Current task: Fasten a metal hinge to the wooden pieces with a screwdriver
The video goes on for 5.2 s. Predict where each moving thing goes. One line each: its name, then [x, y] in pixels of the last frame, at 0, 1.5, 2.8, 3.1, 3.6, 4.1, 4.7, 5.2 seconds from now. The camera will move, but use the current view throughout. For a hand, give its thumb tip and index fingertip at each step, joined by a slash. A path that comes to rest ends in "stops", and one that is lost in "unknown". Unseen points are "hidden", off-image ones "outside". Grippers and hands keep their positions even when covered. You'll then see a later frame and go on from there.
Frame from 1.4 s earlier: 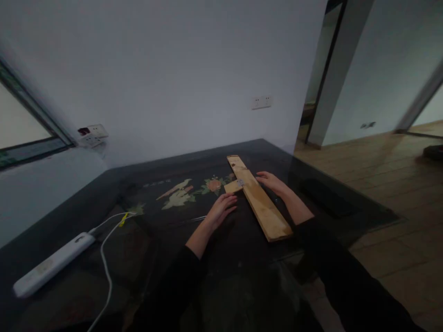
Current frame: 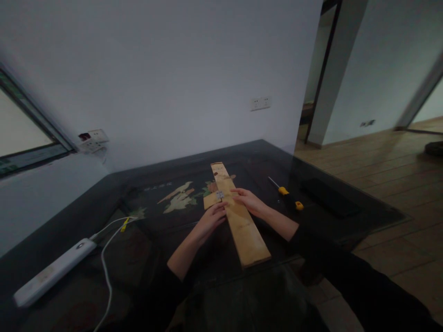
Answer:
left hand: [228, 211]/[229, 204] [219, 207]/[217, 196] [218, 209]/[216, 197] [217, 209]/[216, 197] [217, 208]/[217, 198] [218, 208]/[218, 198] [208, 202]/[206, 200] [207, 199]/[205, 195]
right hand: [232, 198]/[230, 192] [221, 201]/[221, 192] [219, 210]/[216, 194] [219, 210]/[216, 196] [220, 209]/[216, 197] [221, 204]/[218, 194] [217, 206]/[217, 196] [216, 206]/[218, 196]

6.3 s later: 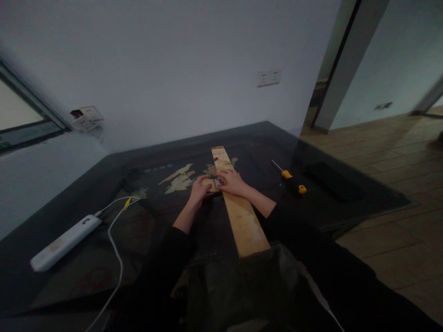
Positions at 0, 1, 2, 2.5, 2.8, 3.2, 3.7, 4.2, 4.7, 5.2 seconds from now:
small wooden square: [210, 184] [192, 184] [172, 189] [161, 192] stops
left hand: [212, 185]/[210, 176] [190, 183]/[189, 176] [172, 187]/[170, 182] [219, 180]/[216, 177] stops

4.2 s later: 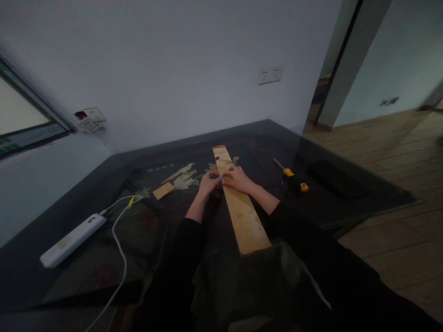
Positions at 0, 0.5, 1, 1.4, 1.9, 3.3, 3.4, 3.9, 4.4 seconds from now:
small metal hinge: [220, 180] [220, 180] [220, 180] [220, 180] [220, 180] [221, 181] [221, 181] [221, 177] [229, 182]
left hand: [223, 180]/[218, 174] [222, 180]/[218, 174] [222, 181]/[219, 174] [222, 181]/[219, 175] [222, 180]/[221, 176] [221, 179]/[219, 174] [221, 179]/[218, 174] [221, 174]/[218, 171] [228, 181]/[228, 176]
right hand: [221, 184]/[222, 177] [222, 185]/[222, 177] [222, 185]/[222, 178] [222, 186]/[222, 178] [222, 185]/[222, 178] [220, 185]/[221, 178] [220, 185]/[221, 179] [220, 181]/[221, 172] [234, 187]/[230, 178]

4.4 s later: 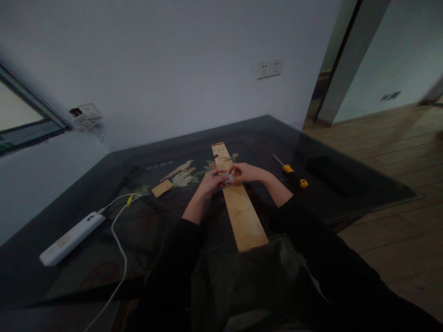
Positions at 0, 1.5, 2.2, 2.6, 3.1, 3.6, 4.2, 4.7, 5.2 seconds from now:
left hand: [227, 178]/[227, 173] [233, 182]/[230, 176] [232, 183]/[230, 178] [229, 183]/[229, 177] [230, 182]/[228, 177] [230, 183]/[229, 178] [230, 183]/[229, 178] [230, 186]/[229, 178] [229, 187]/[229, 178]
right hand: [233, 184]/[229, 175] [231, 181]/[228, 179] [231, 170]/[228, 167] [230, 176]/[231, 178] [230, 185]/[231, 183] [229, 184]/[231, 182] [230, 175]/[226, 176] [228, 182]/[223, 180] [227, 182]/[223, 181]

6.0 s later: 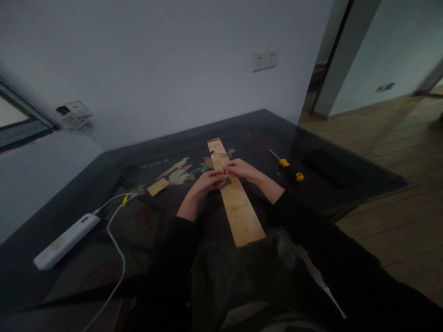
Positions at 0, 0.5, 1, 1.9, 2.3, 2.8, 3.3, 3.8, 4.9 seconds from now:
small metal hinge: [225, 179] [222, 179] [220, 179] hidden hidden hidden [222, 179] [183, 179] [167, 202]
left hand: [226, 179]/[226, 174] [225, 177]/[225, 173] [224, 174]/[223, 170] [225, 175]/[223, 171] [225, 178]/[223, 173] [225, 176]/[222, 174] [224, 175]/[221, 173] [183, 178]/[182, 176] [164, 201]/[164, 199]
right hand: [223, 168]/[226, 174] [222, 183]/[223, 179] [222, 178]/[222, 177] [220, 179]/[222, 176] [219, 181]/[223, 178] [222, 180]/[221, 178] [221, 170]/[223, 171] [227, 164]/[226, 166] [165, 192]/[170, 189]

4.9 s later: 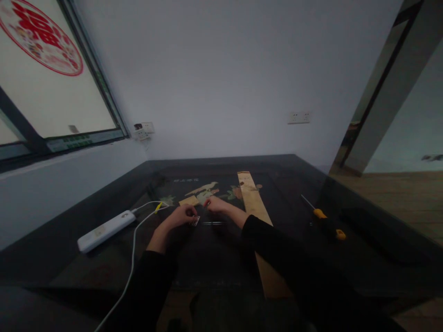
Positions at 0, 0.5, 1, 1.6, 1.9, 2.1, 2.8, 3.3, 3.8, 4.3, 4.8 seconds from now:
small wooden square: [188, 202] [190, 201] [192, 205] [208, 227] stops
small metal hinge: [196, 220] [191, 225] [191, 225] [191, 225] [191, 225] [191, 225] [191, 225] [193, 221] [195, 217] [193, 208] [192, 211]
left hand: [196, 218]/[195, 216] [192, 204]/[192, 197] [194, 210]/[190, 199] [201, 210]/[206, 205] [208, 204]/[207, 204] [206, 198]/[205, 199] [195, 208]/[197, 200] [207, 227]/[209, 212] [199, 226]/[198, 215] [204, 219]/[205, 211] [213, 226]/[216, 216]

